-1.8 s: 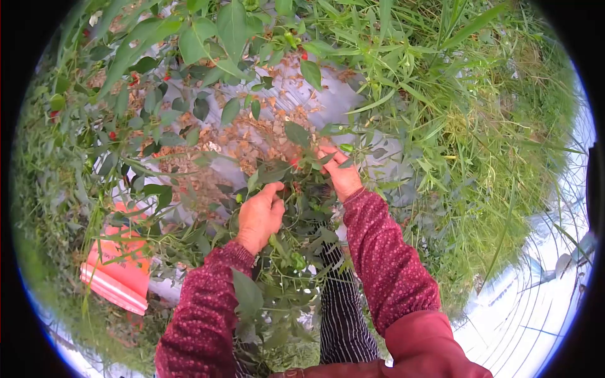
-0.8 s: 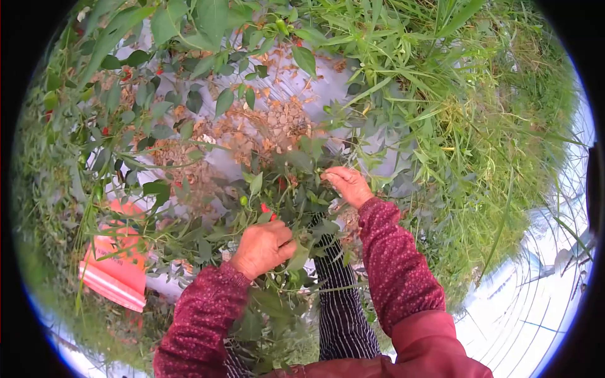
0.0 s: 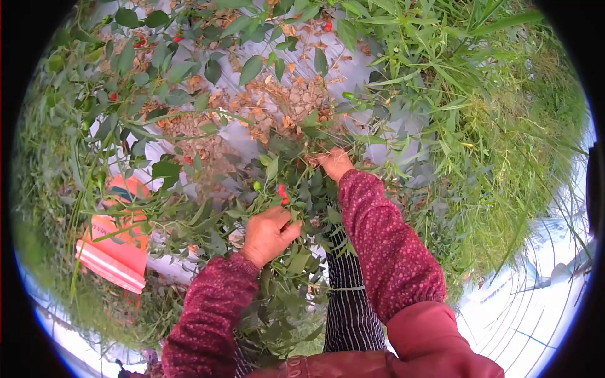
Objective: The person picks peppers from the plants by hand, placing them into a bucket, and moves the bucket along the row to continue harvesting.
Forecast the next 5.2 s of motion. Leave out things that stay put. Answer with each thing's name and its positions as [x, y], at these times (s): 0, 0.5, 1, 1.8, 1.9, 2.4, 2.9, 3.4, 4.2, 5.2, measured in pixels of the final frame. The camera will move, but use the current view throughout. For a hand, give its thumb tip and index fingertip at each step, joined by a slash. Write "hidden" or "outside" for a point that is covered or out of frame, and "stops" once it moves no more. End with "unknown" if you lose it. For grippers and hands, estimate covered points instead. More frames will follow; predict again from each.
handful of green and red peppers: hidden hidden hidden hidden hidden [239, 202] [176, 183] [122, 208] [219, 202] [265, 211]
left hand: [298, 225]/[284, 226] [302, 232]/[289, 232] [299, 231]/[288, 231] [299, 228]/[285, 228] [298, 222]/[280, 223] [264, 224]/[223, 180] [192, 191]/[173, 153] [108, 189]/[142, 160] [207, 153]/[214, 165] [297, 231]/[293, 132]
right hand: [316, 156]/[325, 152] [330, 163]/[331, 162] [326, 190]/[330, 174] [317, 191]/[325, 183] [321, 200]/[331, 195] [274, 163]/[253, 167] [167, 114]/[165, 134] [161, 168]/[158, 129] [266, 178]/[262, 165] [302, 178]/[286, 175]

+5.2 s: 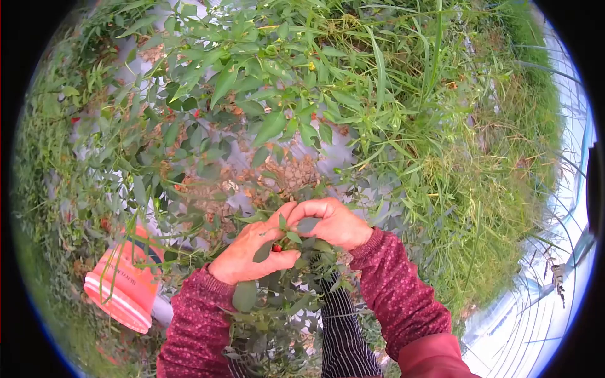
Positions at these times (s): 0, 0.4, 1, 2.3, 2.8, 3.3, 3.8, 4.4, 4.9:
handful of green and red peppers: [277, 247] [288, 240] [248, 250] [223, 289] [191, 281] [136, 328] [115, 341] [102, 329] hidden
long grass stalk: hidden hidden hidden [121, 242] [121, 242] [163, 334] [123, 327] [122, 294] [157, 262]
left hand: [295, 257]/[292, 203] [302, 252]/[297, 201] [256, 234]/[255, 238] [231, 266]/[230, 259] [200, 291]/[195, 278] [140, 341]/[137, 315] [117, 352]/[116, 337] [103, 335]/[105, 326] [136, 329]/[146, 328]
right hand: [298, 228]/[289, 226] [307, 232]/[301, 221] [320, 142]/[319, 127] [316, 172]/[312, 180] [201, 256]/[197, 240] [133, 319]/[132, 310] [110, 328]/[112, 330] [97, 273]/[100, 273] [161, 283]/[170, 280]

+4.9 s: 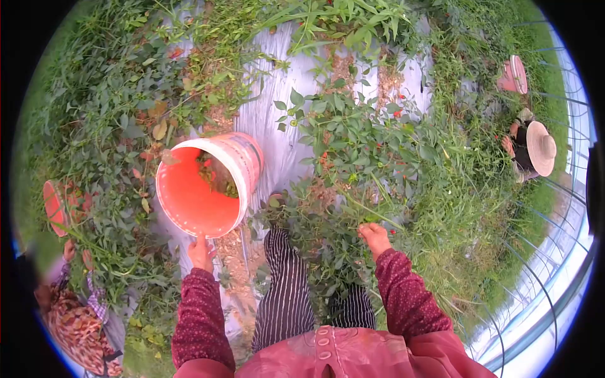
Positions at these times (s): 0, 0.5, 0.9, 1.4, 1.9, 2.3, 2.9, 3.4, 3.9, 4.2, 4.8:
orange plastic bucket: [208, 183] [208, 180] [207, 174] [220, 134] [292, 21] [319, 17] [315, 43] stops
long grass stalk: [376, 217] [411, 240] [393, 231] [393, 231] [393, 231] [393, 231] hidden hidden hidden hidden hidden
left hand: [204, 230]/[204, 233] [215, 227]/[216, 222] [215, 217]/[216, 213] [209, 173]/[208, 170] [271, 39]/[250, 25] [302, 35]/[286, 21] [338, 156]/[340, 139] [396, 183]/[394, 163] [339, 151]/[341, 150] [335, 161]/[330, 149] [353, 167]/[354, 160]
right hand: [363, 227]/[360, 228] [408, 244]/[409, 247] [432, 245]/[429, 245] [422, 194]/[418, 195] [420, 188]/[416, 191] [410, 209]/[412, 210] [366, 138]/[362, 138] [375, 142]/[368, 148] [392, 138]/[390, 146] [396, 138]/[392, 144] [396, 141]/[396, 146]

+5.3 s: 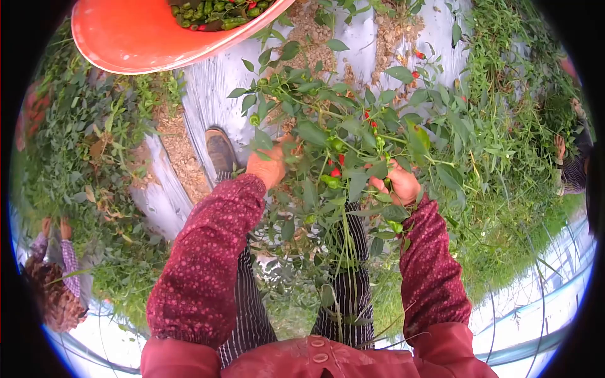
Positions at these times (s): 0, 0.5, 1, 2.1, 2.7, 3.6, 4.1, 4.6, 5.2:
left hand: [278, 161]/[284, 147] [300, 139]/[310, 131] [295, 186]/[298, 178] [322, 133]/[330, 128] [309, 152]/[312, 146] [271, 161]/[273, 154] [293, 188]/[292, 187] [311, 179]/[311, 176] [339, 162]/[332, 154]
right hand: [380, 167]/[364, 169] [378, 167]/[359, 167] [374, 171]/[357, 168] [388, 165]/[377, 155] [383, 166]/[373, 158] [382, 156]/[378, 160] [382, 156]/[375, 156] [397, 131]/[383, 132] [395, 133]/[379, 132]

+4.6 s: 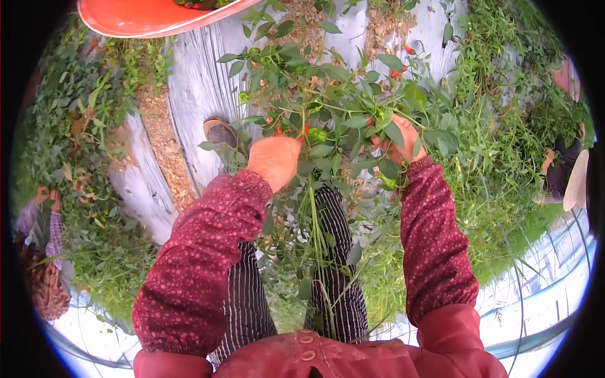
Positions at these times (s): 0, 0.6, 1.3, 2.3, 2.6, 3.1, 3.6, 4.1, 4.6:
red pepper bunched with green ones: hidden hidden hidden [326, 149] [316, 156] [298, 169] [308, 167] [298, 178] [289, 161]
left hand: [289, 160]/[290, 158] [319, 143]/[312, 135] [319, 173]/[322, 157] [305, 10]/[309, 0] [330, 153]/[317, 147] [309, 177]/[311, 171] [298, 169]/[299, 164] [295, 180]/[295, 173] [288, 166]/[289, 158]
right hand: [381, 117]/[366, 117] [378, 118]/[362, 117] [336, 172]/[328, 149] [376, 130]/[358, 131] [373, 132]/[356, 136] [330, 190]/[324, 178] [285, 216]/[290, 199] [295, 234]/[295, 230] [327, 228]/[327, 216]

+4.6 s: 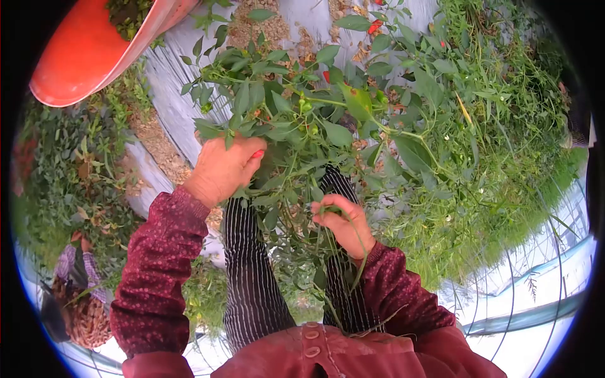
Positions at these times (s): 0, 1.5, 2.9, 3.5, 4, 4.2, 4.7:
red pepper bunched with green ones: [258, 155] hidden [275, 227] [309, 214] [278, 207] [173, 141] [130, 1]
left hand: [258, 160]/[258, 152] [285, 160]/[289, 143] [297, 220]/[292, 202] [324, 217]/[314, 194] [294, 219]/[289, 197] [180, 145]/[174, 111] unknown
right hand: [320, 215]/[317, 202] [315, 171]/[318, 157] [330, 185]/[311, 181] [323, 188]/[303, 181] [330, 201]/[333, 180] [331, 132]/[322, 119] [232, 105]/[237, 87]

